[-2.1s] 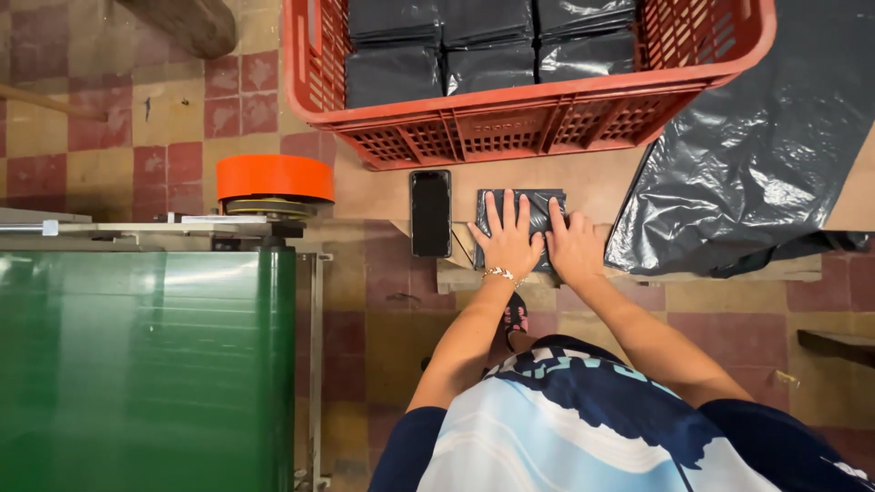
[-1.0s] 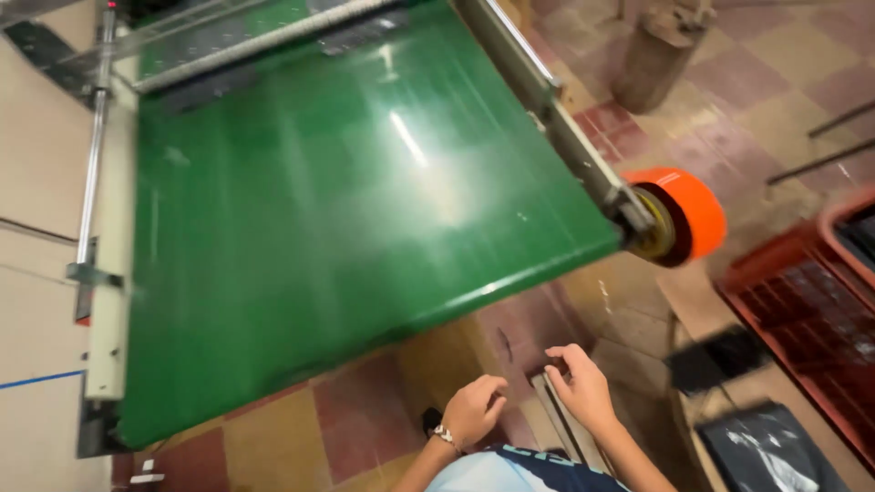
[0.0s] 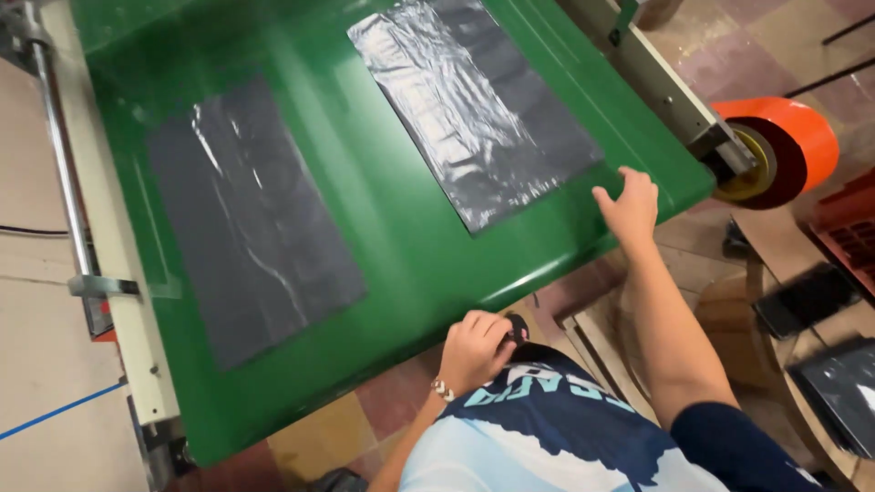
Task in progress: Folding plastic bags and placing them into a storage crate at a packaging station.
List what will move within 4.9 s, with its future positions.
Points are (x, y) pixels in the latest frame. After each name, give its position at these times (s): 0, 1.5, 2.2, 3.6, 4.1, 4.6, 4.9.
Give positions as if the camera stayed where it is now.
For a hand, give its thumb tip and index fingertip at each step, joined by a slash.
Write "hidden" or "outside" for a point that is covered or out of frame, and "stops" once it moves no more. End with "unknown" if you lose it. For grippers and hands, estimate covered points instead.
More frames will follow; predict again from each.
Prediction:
black plastic bag: (472, 109) (487, 116) (480, 109) (500, 139) (502, 139) (522, 152) (516, 153)
left hand: (517, 341)/(510, 327) (417, 119)/(407, 124) (469, 99)/(451, 86) (502, 153)/(479, 121) (483, 195)/(482, 185) (492, 144)/(479, 158) (478, 165)/(461, 160)
right hand: (596, 191)/(621, 173) (496, 53)/(504, 47) (497, 67)/(509, 52) (486, 145)/(491, 107) (494, 202)/(477, 168) (541, 160)/(533, 163) (567, 151)/(570, 141)

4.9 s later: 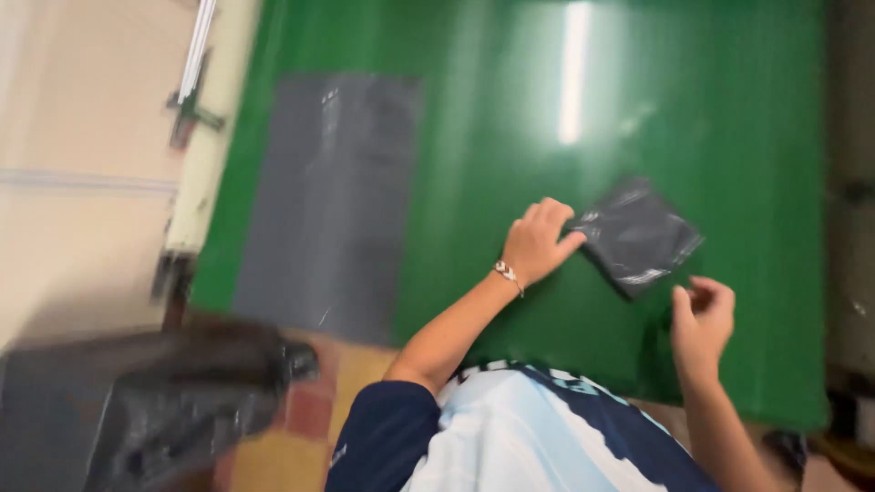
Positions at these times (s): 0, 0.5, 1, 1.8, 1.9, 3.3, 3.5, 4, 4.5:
black plastic bag: (332, 205) (334, 201) (315, 203) (370, 158) (371, 160) (346, 185) (346, 185) (380, 210) (383, 212)
left hand: (581, 238)/(568, 219) (228, 321)/(227, 329) (179, 284)/(175, 258) (286, 127)/(265, 99) (285, 128)/(263, 98) (266, 216)/(263, 202) (263, 212)/(254, 215) (318, 170)/(331, 202) (334, 192)/(331, 186)
right hand: (682, 291)/(695, 282) (376, 360)/(326, 337) (351, 323)/(338, 308) (401, 99)/(423, 78) (394, 96)/(417, 66) (380, 216)/(371, 206) (342, 236)/(321, 203) (380, 243)/(374, 239) (377, 235)/(382, 230)

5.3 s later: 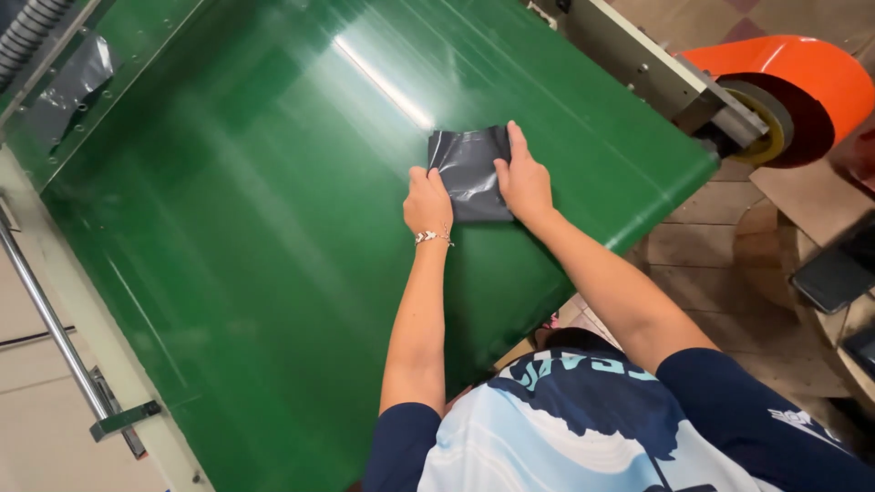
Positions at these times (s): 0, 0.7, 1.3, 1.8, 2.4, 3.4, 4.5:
black plastic bag: (497, 182) (515, 197) (756, 377) hidden hidden hidden hidden
black plastic bag: (472, 174) (507, 190) (727, 367) outside outside outside outside
left hand: (435, 170)/(429, 179) (497, 209)/(484, 202) (743, 365)/(735, 313) outside outside outside (528, 431)/(515, 428)
right hand: (499, 162)/(512, 124) (513, 221)/(540, 136) (821, 404)/(828, 401) outside outside outside (820, 370)/(823, 366)

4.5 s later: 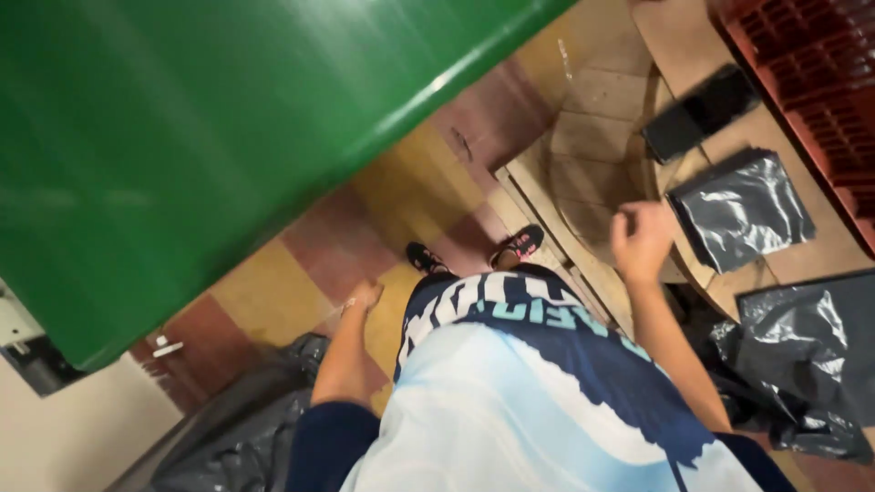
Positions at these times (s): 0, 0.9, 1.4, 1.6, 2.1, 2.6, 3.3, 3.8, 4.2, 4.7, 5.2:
black plastic bag: hidden hidden hidden hidden outside outside outside outside (316, 12) (297, 7) (301, 13)
left hand: (386, 282)/(378, 282) (341, 312)/(349, 317) (327, 313)/(329, 330) (295, 267)/(306, 275) (324, 154)/(321, 141) (340, 142)/(332, 121) (335, 136)/(343, 117) (253, 110)/(253, 84) (205, 10)/(207, 24) (226, 0)/outside (206, 24)/(269, 10)
right hand: (621, 212)/(623, 207) (422, 253)/(431, 248) (400, 240)/(400, 238) (361, 212)/(369, 218) (379, 23)/(371, 8) outside (475, 48)/(503, 28) outside outside outside outside

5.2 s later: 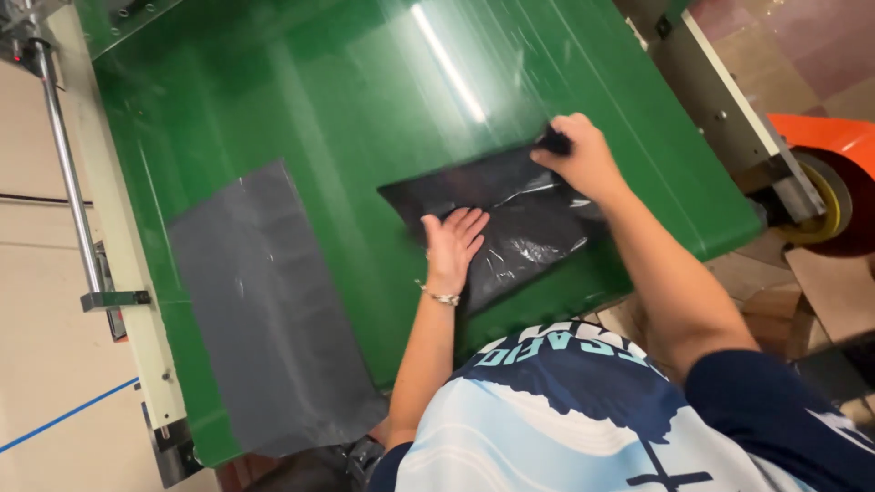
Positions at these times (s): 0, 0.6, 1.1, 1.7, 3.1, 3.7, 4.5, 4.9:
black plastic bag: (503, 221) (518, 236) (522, 239) (527, 251) (525, 234) stops
black plastic bag: (271, 312) (271, 312) (271, 312) (271, 312) (268, 317) (262, 269) (278, 246) (270, 268)
left hand: (422, 216)/(468, 206) (432, 274)/(407, 260) (509, 293)/(467, 248) (501, 251)/(504, 269) (253, 442)/(264, 450) (147, 319)/(156, 308) (243, 250)/(234, 239) (150, 263)/(217, 244)
right hand: (537, 156)/(552, 134) (597, 242)/(589, 212) (521, 230)/(534, 183) (545, 298)/(524, 279) (378, 398)/(330, 411) (293, 260)/(297, 264) (285, 188)/(293, 168) (273, 234)/(262, 224)

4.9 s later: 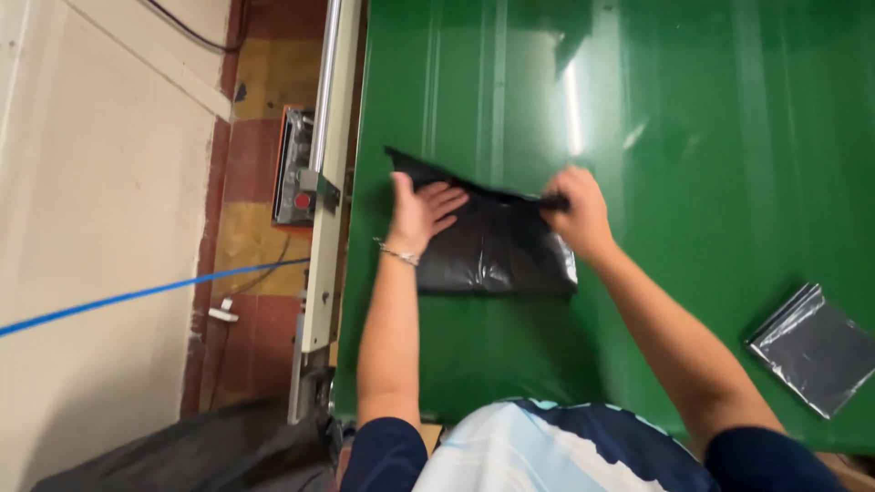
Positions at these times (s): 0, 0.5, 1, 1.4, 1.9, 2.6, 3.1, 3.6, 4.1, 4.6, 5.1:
black plastic bag: (813, 350) (813, 350) (813, 350) (813, 350) (813, 350) (813, 350) (821, 350) (829, 351) outside outside hidden
black plastic bag: (485, 235) (481, 249) (483, 257) (493, 256) (513, 276) (603, 315) (805, 329) (813, 340) outside outside outside
left hand: (395, 170)/(450, 182) (411, 232)/(386, 215) (481, 271)/(461, 223) (436, 295)/(425, 297) (473, 264)/(461, 267) (587, 326)/(579, 311) (800, 296)/(768, 299) (800, 314)/(776, 301) outside outside outside
right hand: (544, 212)/(550, 198) (544, 287)/(546, 277) (485, 277)/(499, 223) (469, 317)/(460, 272) (533, 299)/(525, 291) (617, 316)/(619, 323) (849, 336)/(850, 337) (869, 361)/outside outside outside outside

